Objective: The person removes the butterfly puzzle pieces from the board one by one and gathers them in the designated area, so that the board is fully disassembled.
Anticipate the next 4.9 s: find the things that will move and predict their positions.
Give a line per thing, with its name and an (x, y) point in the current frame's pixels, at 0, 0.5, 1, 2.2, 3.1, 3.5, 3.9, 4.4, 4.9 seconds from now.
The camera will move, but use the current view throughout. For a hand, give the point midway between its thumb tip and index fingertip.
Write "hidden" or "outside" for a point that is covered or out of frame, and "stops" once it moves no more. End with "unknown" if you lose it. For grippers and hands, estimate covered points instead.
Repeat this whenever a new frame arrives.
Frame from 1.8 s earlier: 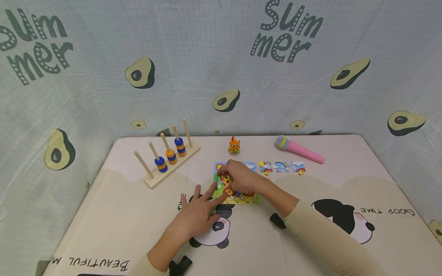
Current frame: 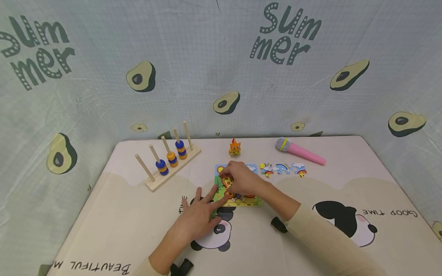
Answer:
puzzle piece with yellow wing and green edge: (224, 182) (232, 181) (250, 180) (270, 182) (270, 182) (269, 182) (269, 182) hidden hidden
right hand: (220, 185) (227, 183) (247, 182) (269, 184) (269, 184) (268, 184) (263, 182) (239, 182) (236, 181)

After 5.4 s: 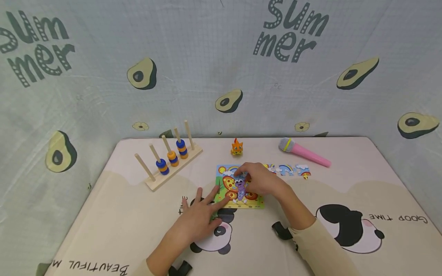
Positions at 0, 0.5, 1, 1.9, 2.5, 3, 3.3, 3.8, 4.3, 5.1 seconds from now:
puzzle piece with purple butterfly face: (240, 183) (240, 183) (240, 183) (241, 182) (241, 182) (242, 182) (247, 181) (266, 182) (284, 182) (290, 185)
right hand: (238, 182) (238, 182) (236, 183) (235, 185) (236, 185) (238, 184) (243, 182) (263, 181) (280, 182) (287, 184)

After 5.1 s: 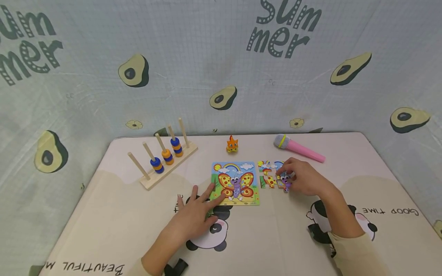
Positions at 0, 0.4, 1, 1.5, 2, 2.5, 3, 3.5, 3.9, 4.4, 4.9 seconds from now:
right hand: (282, 181) (283, 180) (283, 181) (283, 181) (275, 178) (247, 180) (244, 182) (242, 183) stops

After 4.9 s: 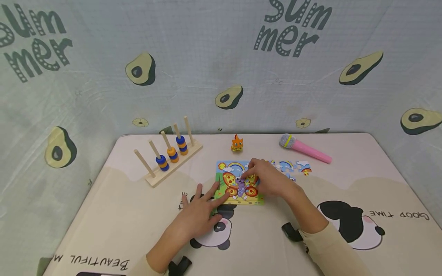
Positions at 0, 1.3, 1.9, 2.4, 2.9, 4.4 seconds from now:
puzzle piece with yellow spotted wing: (253, 179) (262, 179) (288, 178) (304, 179) (309, 180) (309, 181)
right hand: (245, 184) (259, 179) (286, 180) (301, 179) (307, 181) (306, 182)

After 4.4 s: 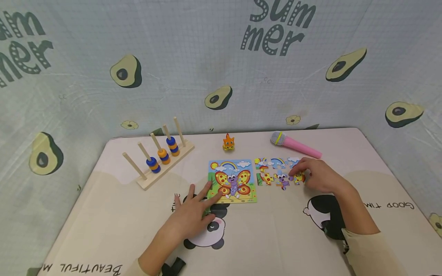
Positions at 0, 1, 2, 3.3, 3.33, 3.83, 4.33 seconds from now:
right hand: (297, 178) (274, 181) (221, 187) (218, 190) stops

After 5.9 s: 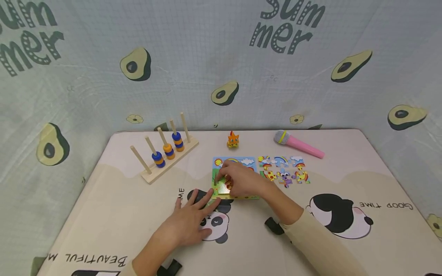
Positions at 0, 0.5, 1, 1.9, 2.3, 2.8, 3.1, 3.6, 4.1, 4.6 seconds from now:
green corner puzzle piece with orange wing: (223, 188) (239, 187) (257, 189) (273, 193) (273, 193) (273, 194) (273, 194) (273, 193) hidden hidden
right hand: (222, 188) (234, 188) (254, 190) (270, 193) (270, 194) (270, 194) (271, 194) (269, 193) (255, 192) (237, 188)

